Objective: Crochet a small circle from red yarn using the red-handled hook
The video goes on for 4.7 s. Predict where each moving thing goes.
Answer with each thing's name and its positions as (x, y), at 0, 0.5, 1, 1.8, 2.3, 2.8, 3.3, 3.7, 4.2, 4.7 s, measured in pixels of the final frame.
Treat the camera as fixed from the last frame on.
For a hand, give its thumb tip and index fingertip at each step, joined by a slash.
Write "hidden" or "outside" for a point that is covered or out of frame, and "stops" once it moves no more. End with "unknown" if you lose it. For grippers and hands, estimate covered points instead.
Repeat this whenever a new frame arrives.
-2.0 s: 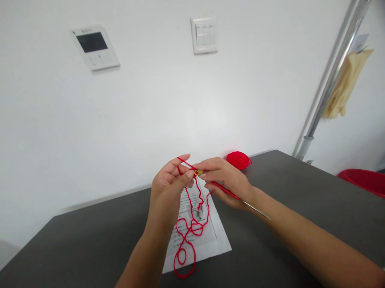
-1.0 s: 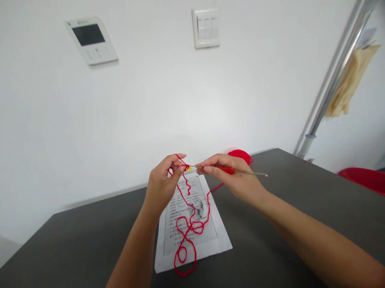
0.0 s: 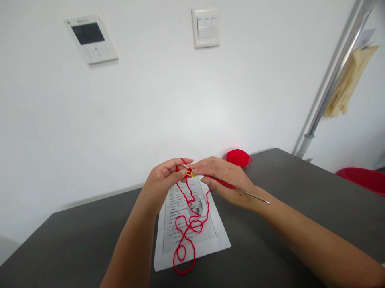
red-handled crochet hook: (223, 182) (223, 184) (223, 188) (227, 187) (228, 191) (226, 189) (231, 180) (220, 188) (230, 178) (237, 181)
red yarn crochet piece with yellow stitch marker: (189, 172) (188, 172) (187, 172) (189, 172) (191, 175) (194, 174) (196, 171) (197, 168) (178, 173) (176, 173)
left hand: (192, 170)/(193, 162) (191, 167)/(192, 158) (193, 171)/(192, 157) (189, 168)/(192, 155) (195, 172)/(194, 155) (199, 174)/(198, 154) (198, 169)/(190, 150) (200, 166)/(193, 150) (179, 172)/(184, 154) (176, 169)/(183, 160)
right hand: (203, 181)/(189, 175) (201, 183)/(189, 179) (202, 186)/(190, 182) (204, 187)/(194, 182) (205, 189)/(194, 184) (204, 187)/(194, 185) (208, 179)/(195, 176) (199, 183)/(192, 176) (207, 177)/(197, 172) (212, 183)/(200, 181)

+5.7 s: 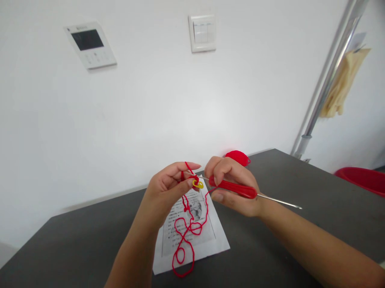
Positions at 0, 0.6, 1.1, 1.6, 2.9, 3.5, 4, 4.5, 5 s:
red-handled crochet hook: (235, 188) (235, 189) (234, 189) (238, 186) (239, 181) (233, 176) (231, 173) stops
right hand: (207, 197)/(219, 189) (207, 186)/(201, 186) (206, 187)/(202, 186) (208, 184)/(205, 184) (210, 182)/(207, 182) (205, 181)/(210, 178) (204, 181)/(208, 175) (203, 177)/(206, 174) (209, 168)/(207, 181)

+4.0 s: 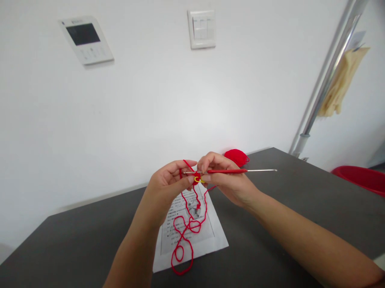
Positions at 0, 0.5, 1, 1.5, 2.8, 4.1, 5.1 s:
right hand: (200, 179)/(205, 172) (200, 175)/(203, 172) (206, 165)/(204, 179) (204, 168)/(204, 182) (208, 167)/(204, 182) (201, 175)/(202, 180) (203, 182)/(206, 172)

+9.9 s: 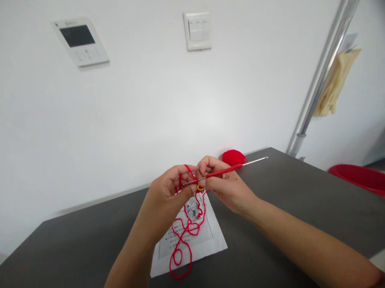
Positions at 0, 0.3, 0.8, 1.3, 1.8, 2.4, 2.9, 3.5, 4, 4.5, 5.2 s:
red-handled crochet hook: (224, 170) (225, 172) (226, 173) (225, 171) (225, 171) (226, 173) (225, 172) (225, 171) (225, 171) (229, 182) (230, 187)
left hand: (199, 184)/(199, 172) (201, 184)/(200, 173) (200, 184)/(200, 171) (201, 184)/(200, 174) (202, 185)/(200, 173) (203, 185)/(201, 173) (203, 186)/(201, 173) (203, 188)/(200, 173) (204, 186)/(202, 173) (198, 182)/(197, 170) (195, 180)/(191, 167)
right hand: (198, 184)/(203, 176) (200, 186)/(204, 175) (201, 187)/(204, 175) (200, 185)/(204, 175) (202, 186)/(205, 175) (200, 188)/(204, 176) (201, 188)/(205, 176) (202, 186)/(206, 177) (200, 186)/(206, 177) (201, 181)/(202, 179) (202, 186)/(194, 187)

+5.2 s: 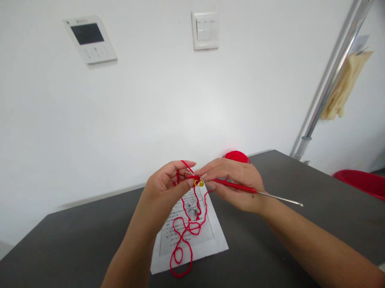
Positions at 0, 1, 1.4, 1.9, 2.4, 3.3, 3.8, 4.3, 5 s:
red-handled crochet hook: (236, 186) (245, 180) (244, 186) (238, 200) (238, 176) (235, 198) (219, 187) (221, 182) (224, 184)
red yarn crochet piece with yellow stitch marker: (197, 181) (196, 181) (195, 178) (191, 175) (190, 174) (196, 173) (185, 166) (187, 168) (189, 174)
left hand: (200, 179)/(196, 166) (195, 177)/(193, 167) (188, 177)/(192, 167) (186, 175)/(192, 175) (185, 177)/(193, 176) (197, 172)/(191, 159) (181, 167)/(183, 157) (183, 167)/(186, 161) (192, 171)/(192, 165)
right hand: (207, 185)/(199, 185) (215, 181)/(211, 185) (213, 182)/(206, 187) (208, 190)/(200, 192) (208, 175)/(203, 178) (208, 191)/(201, 185) (198, 182)/(192, 177) (199, 176)/(195, 177) (203, 182)/(190, 177)

